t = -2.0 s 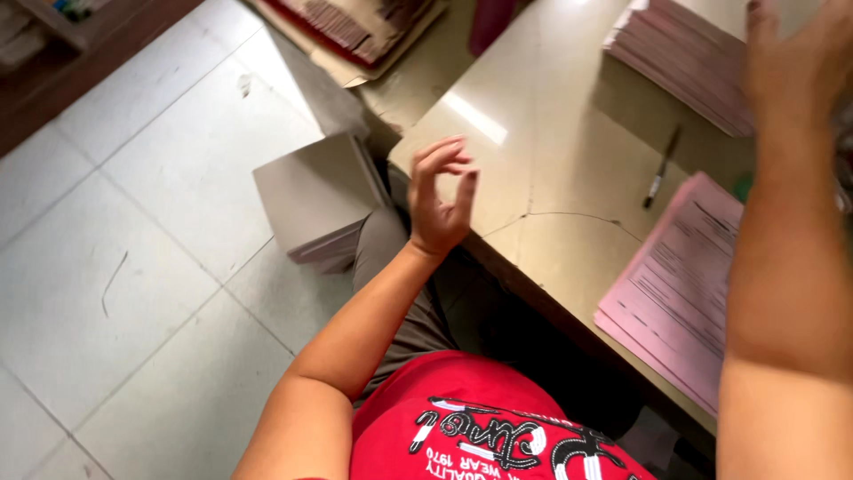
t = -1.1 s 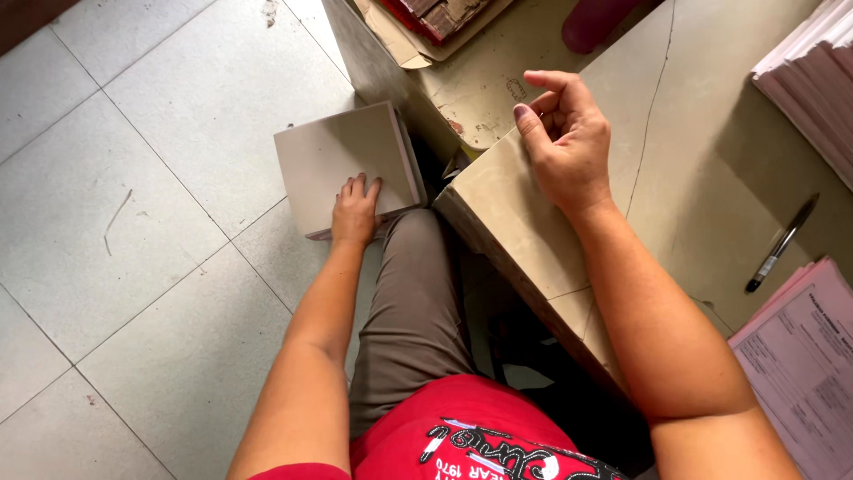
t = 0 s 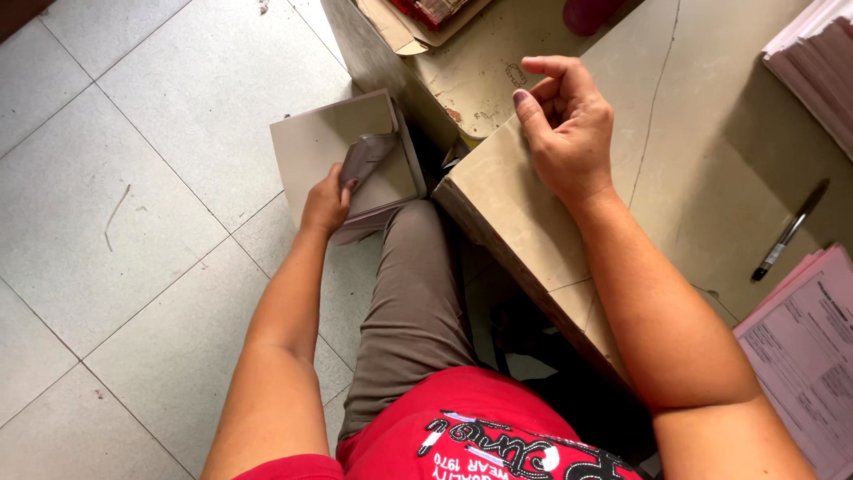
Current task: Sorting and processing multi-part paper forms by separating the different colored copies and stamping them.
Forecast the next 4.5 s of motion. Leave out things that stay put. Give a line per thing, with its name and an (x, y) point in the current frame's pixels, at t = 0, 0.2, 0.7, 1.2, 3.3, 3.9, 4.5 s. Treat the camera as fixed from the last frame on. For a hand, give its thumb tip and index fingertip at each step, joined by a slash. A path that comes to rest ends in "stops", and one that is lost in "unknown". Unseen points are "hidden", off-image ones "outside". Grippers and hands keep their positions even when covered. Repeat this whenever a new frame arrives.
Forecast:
bundle of forms with cardboard backing: (333, 153) (328, 143) (406, 176) (741, 149) (664, 244) (706, 267) (765, 267)
blank white sheet: hidden hidden hidden hidden hidden (700, 256) (740, 262)
left hand: (354, 182)/(348, 170) (312, 171)/(312, 157) (214, 197)/(184, 153) (591, 187)/(584, 147) (616, 224)/(593, 188) (635, 230)/(595, 191) (653, 259)/(649, 194)
right hand: (519, 96)/(524, 68) (525, 91)/(531, 66) (575, 259)/(541, 129) (768, 227)/(767, 195) outside (620, 337)/(642, 314) (753, 304)/(805, 252)

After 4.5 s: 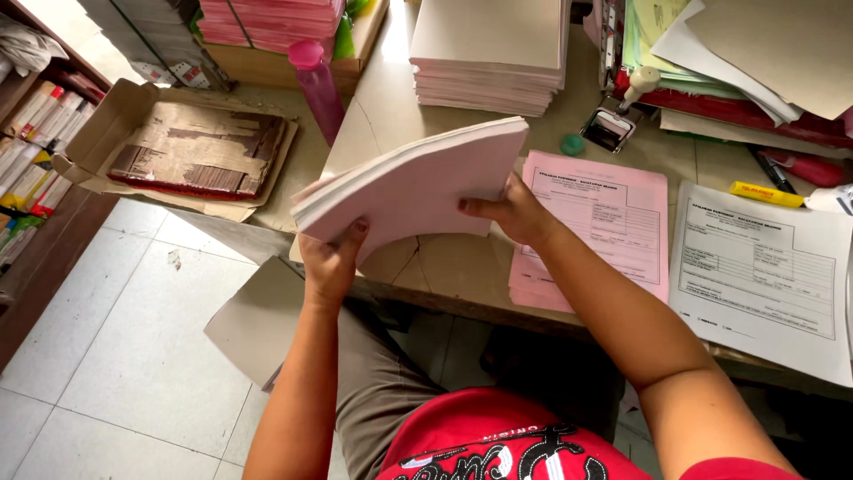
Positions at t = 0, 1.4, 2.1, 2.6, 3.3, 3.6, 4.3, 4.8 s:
bundle of forms with cardboard backing: (413, 187) (348, 100) (390, 90) (486, 19) hidden hidden hidden hidden
bundle of forms with cardboard backing: (256, 317) (256, 317) (256, 317) (256, 317) (256, 317) (256, 317) (180, 288) (169, 287)
left hand: (365, 219)/(338, 194) (306, 160)/(219, 124) (338, 168)/(331, 150) (361, 199)/(360, 186) (231, 284)/(216, 279) (289, 341)/(273, 328) (275, 334)/(276, 322) (266, 331)/(261, 302)
right hand: (450, 207)/(452, 169) (437, 158)/(438, 139) (467, 132)/(473, 118) (539, 2)/outside (344, 124)/(344, 87) (267, 211)/(248, 174) (277, 197)/(266, 166) (275, 199)/(266, 171)

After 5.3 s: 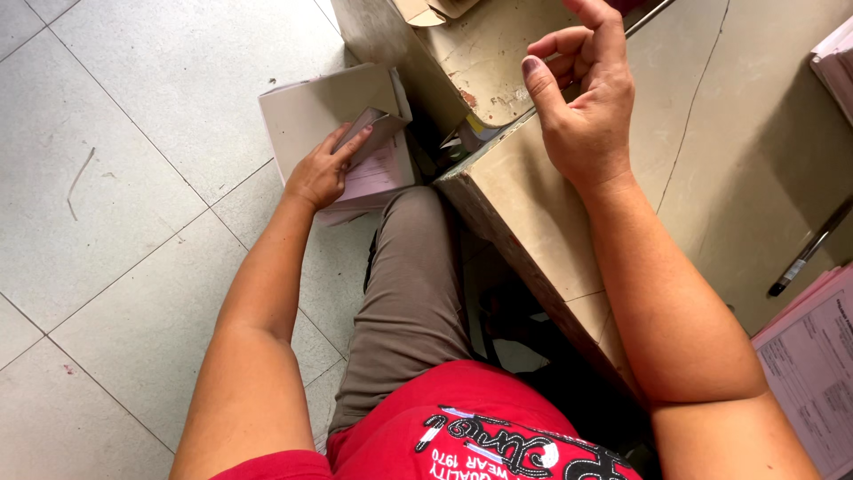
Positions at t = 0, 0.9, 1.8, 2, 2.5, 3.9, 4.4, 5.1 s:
bundle of forms with cardboard backing: (328, 127) (325, 126) (326, 130) (326, 132) (324, 132) (312, 120) stops
left hand: (345, 159)/(367, 130) (352, 181)/(365, 130) (375, 198)/(380, 148) (375, 199)/(380, 148) (361, 179)/(374, 139) (349, 156)/(369, 107) (349, 156)/(369, 84) (349, 153)/(351, 98)

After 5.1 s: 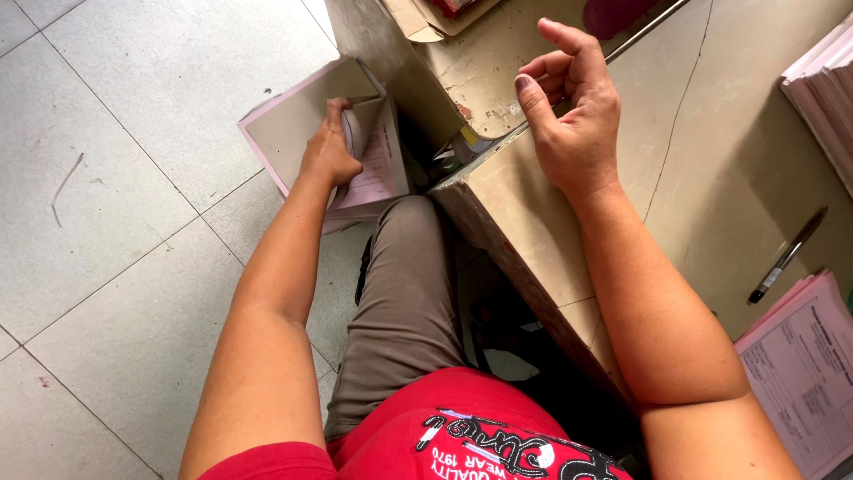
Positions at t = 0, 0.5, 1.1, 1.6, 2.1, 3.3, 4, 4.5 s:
bundle of forms with cardboard backing: (312, 127) (311, 128) (313, 126) (313, 132) (260, 111) (811, 145) (763, 141) (654, 209)
left hand: (346, 164)/(349, 110) (343, 164)/(355, 114) (370, 179)/(361, 126) (372, 172)/(357, 120) (244, 145)/(173, 71) (743, 178)/(709, 120) (672, 211)/(640, 163) (614, 240)/(560, 176)
right hand: (523, 80)/(543, 31) (523, 79)/(542, 30) (524, 81)/(541, 34) (525, 80)/(543, 33) (528, 81)/(548, 32) (851, 249)/outside (755, 264)/(757, 231) (780, 358)/outside

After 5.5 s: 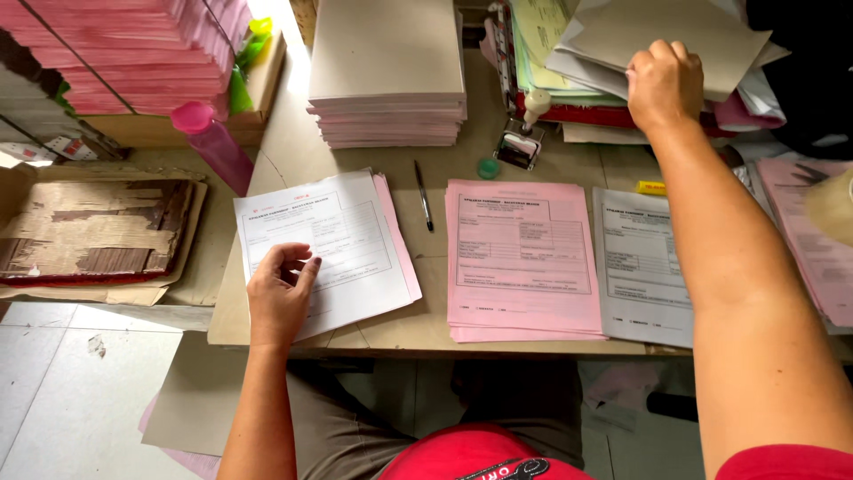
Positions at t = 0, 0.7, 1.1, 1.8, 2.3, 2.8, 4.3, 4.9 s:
white sheets printed on one side: hidden (449, 66) (294, 262) (291, 268) (276, 274) (264, 282) (164, 223) (295, 126)
loose pink form sheets: hidden hidden hidden (360, 238) (347, 235) (347, 235) (347, 235) (314, 259)
left hand: (314, 259)/(308, 252) (284, 255)/(276, 241) (231, 251)/(208, 232) (261, 274)/(225, 248) (241, 288)/(206, 253) (222, 287)/(213, 280) (156, 225)/(161, 229) (358, 314)/(330, 269)
right hand: (631, 69)/(636, 68) (468, 59)/(476, 49) (330, 316)/(335, 306) (310, 331)/(312, 319) (331, 277)/(328, 240) (352, 231)/(358, 200) (258, 271)/(264, 206) (381, 87)/(371, 75)

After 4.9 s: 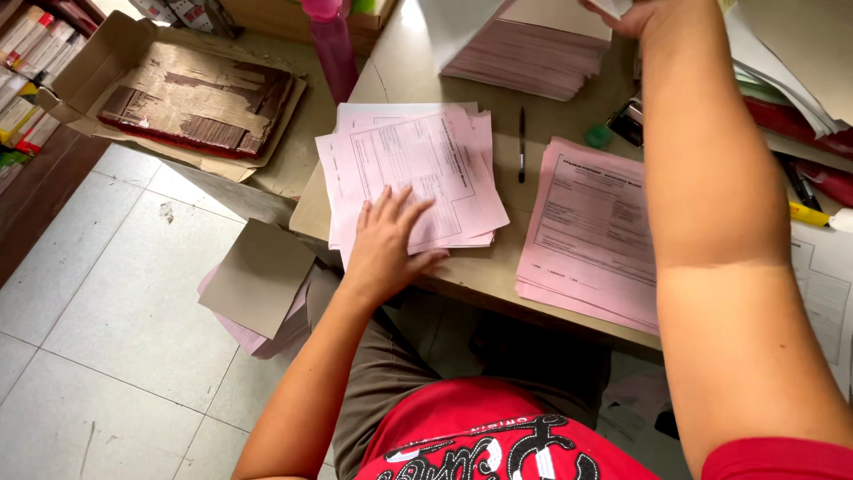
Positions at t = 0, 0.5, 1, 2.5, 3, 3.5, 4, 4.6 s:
white sheets printed on one side: (486, 20) outside outside (543, 23) (543, 23) (543, 23) hidden hidden
loose pink form sheets: (416, 180) (414, 182) (414, 182) (416, 173) (416, 180) (354, 131) (348, 177) (334, 172)
left hand: (444, 245)/(429, 194) (437, 258)/(430, 214) (437, 256)/(431, 218) (439, 250)/(430, 203) (411, 221)/(427, 222) (335, 173)/(316, 152) (304, 189)/(285, 168) (297, 200)/(237, 168)
right hand: (548, 11)/outside (562, 23)/(573, 2) outside (496, 147)/(494, 130) (495, 138)/(490, 128) (466, 176)/(467, 151) (464, 180)/(476, 133) (466, 179)/(479, 131)

